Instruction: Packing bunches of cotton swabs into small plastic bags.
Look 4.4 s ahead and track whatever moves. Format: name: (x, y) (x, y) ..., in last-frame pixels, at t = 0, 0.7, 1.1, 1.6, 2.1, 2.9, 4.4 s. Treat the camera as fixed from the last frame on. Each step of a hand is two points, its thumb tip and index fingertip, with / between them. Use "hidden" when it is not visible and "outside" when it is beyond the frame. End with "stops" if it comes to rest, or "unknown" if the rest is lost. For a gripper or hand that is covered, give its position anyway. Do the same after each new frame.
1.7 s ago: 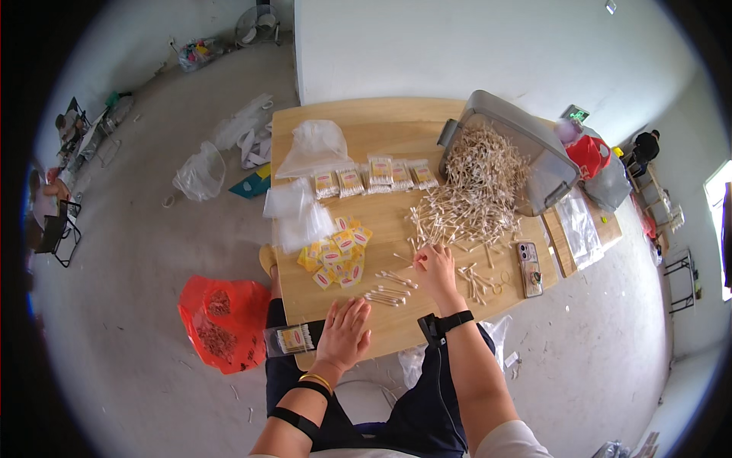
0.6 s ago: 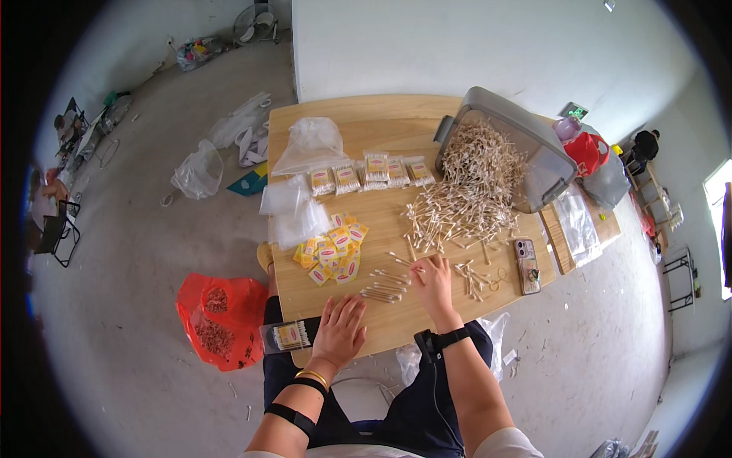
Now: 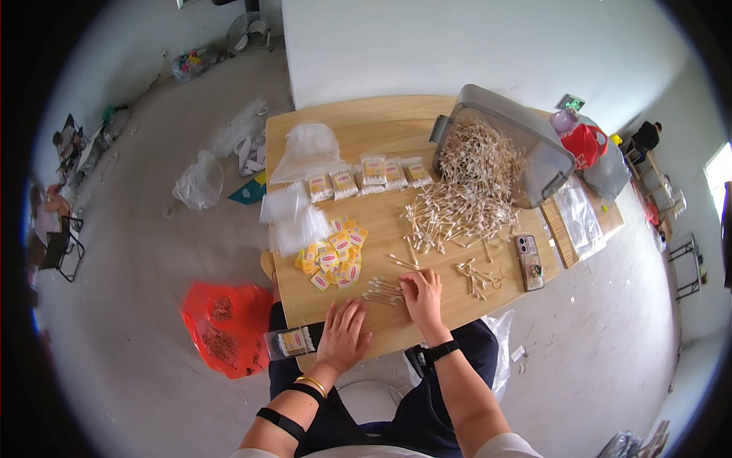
bunch of cotton swabs: (383, 291) (385, 296) (379, 295) (376, 296) (377, 296) (372, 302) (377, 306)
left hand: (369, 335)/(364, 307) (392, 315)/(390, 280) (385, 311)/(383, 277) (378, 322)/(372, 284) (383, 321)/(374, 284) (380, 324)/(362, 286) (381, 323)/(370, 289)
right hand: (402, 285)/(403, 279) (412, 284)/(413, 281) (398, 285)/(397, 279) (411, 303)/(411, 295) (399, 338)/(399, 337) (371, 324)/(390, 289) (395, 285)/(391, 279)

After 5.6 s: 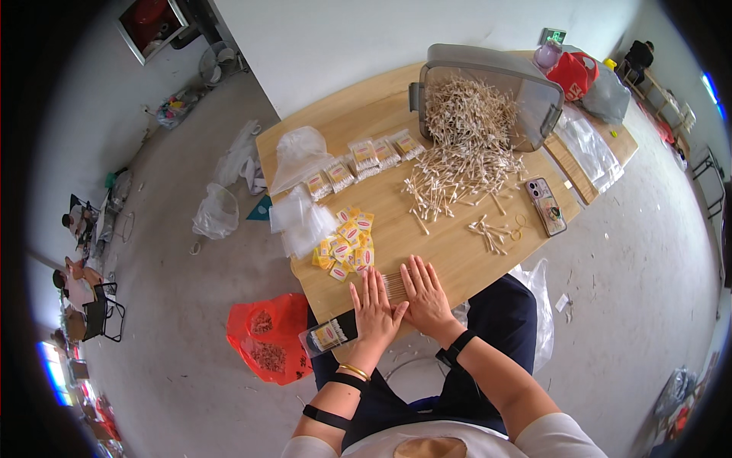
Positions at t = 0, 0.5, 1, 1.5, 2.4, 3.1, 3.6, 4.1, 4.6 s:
left hand: (408, 301)/(376, 272) (409, 301)/(388, 270) (407, 300)/(393, 273) (407, 300)/(394, 273) (403, 301)/(373, 272) (394, 314)/(379, 290) (389, 319)/(381, 296) (394, 318)/(380, 292) (399, 314)/(377, 287)
right hand: (395, 305)/(405, 266) (396, 302)/(403, 264) (427, 226)/(429, 222) (415, 269)/(412, 265) (395, 305)/(405, 267) (391, 308)/(404, 266) (389, 307)/(403, 266) unknown

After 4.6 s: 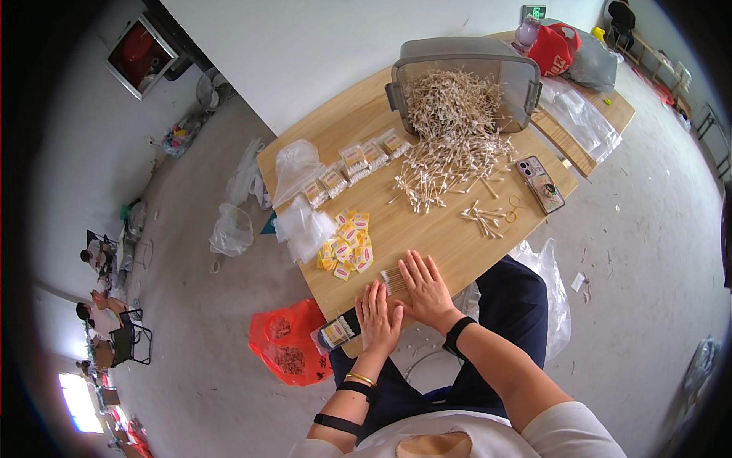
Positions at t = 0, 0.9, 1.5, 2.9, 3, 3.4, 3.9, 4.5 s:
bunch of cotton swabs: (393, 281) (393, 280) (396, 281) (357, 326) (357, 325) (347, 327) hidden hidden
left hand: (404, 307)/(381, 283) (403, 299)/(380, 277) (353, 307)/(330, 292) (312, 324)/(332, 336) (311, 325)/(330, 337) (320, 317)/(330, 326) (321, 320)/(318, 322) (404, 309)/(398, 289)
right hand: (395, 301)/(403, 261) (393, 301)/(402, 260) (395, 302)/(404, 260) (362, 343)/(361, 302) (363, 342)/(362, 301) (351, 349)/(350, 307) (397, 278)/(407, 246) (394, 210)/(400, 185)

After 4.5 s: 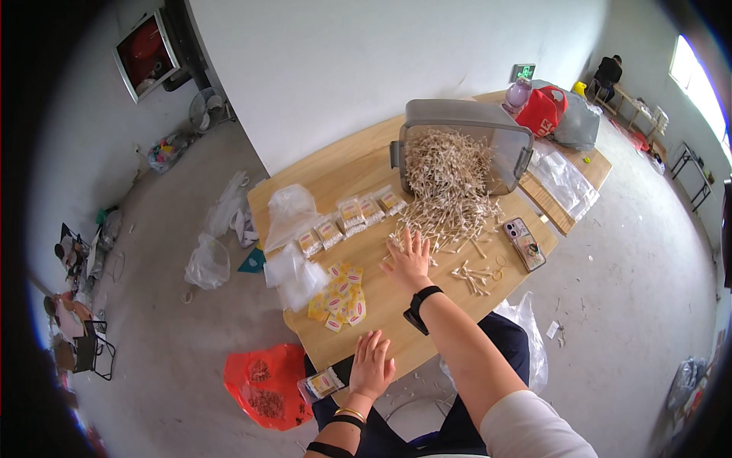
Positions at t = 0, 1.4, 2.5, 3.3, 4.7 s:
bunch of cotton swabs: (406, 242) (406, 279) (406, 300) stops
left hand: (392, 360)/(387, 340) (391, 360)/(386, 341) (397, 359)/(391, 341) (397, 359)/(391, 340) (412, 350)/(400, 321)
right hand: (383, 264)/(390, 240) (415, 291)/(421, 285) (407, 311)/(409, 302) (413, 314)/(411, 309) (407, 315)/(408, 312)

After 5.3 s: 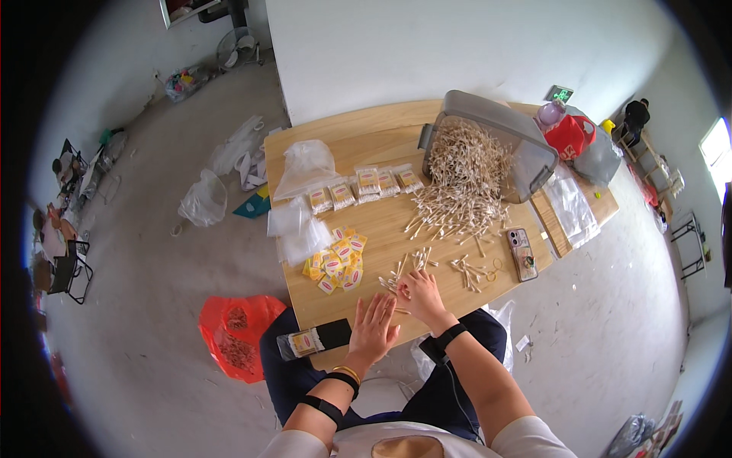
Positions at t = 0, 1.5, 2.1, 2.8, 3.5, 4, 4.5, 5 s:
right hand: (400, 290)/(402, 288) (426, 322)/(430, 321) (436, 322)/(431, 320) (430, 292)/(432, 288) (408, 261)/(410, 259) (418, 251)/(418, 248) (432, 254)/(430, 254) (417, 295)/(420, 293)

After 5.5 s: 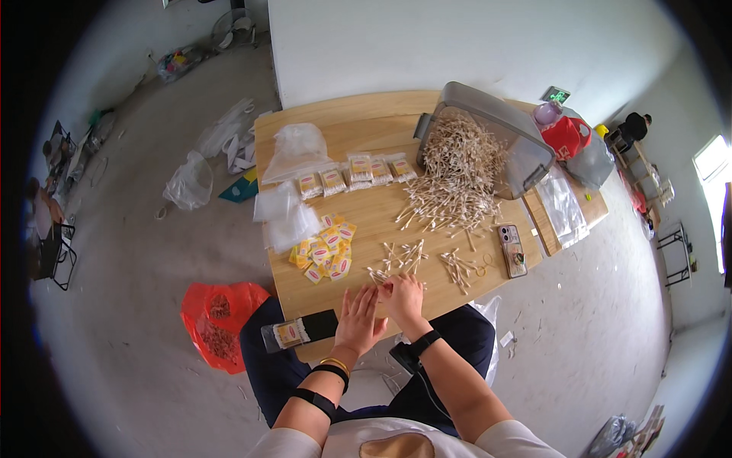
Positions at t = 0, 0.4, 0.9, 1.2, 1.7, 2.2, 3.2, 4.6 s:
bunch of cotton swabs: (385, 284) (382, 284) (383, 284) (389, 283) (388, 284) (395, 298) stops
right hand: (380, 288)/(386, 287) (381, 288)/(384, 285) (385, 290)/(387, 287) (401, 287)/(404, 285) (393, 281)/(396, 273) (417, 293)/(415, 280) (413, 301)/(412, 293) (408, 305)/(414, 295)

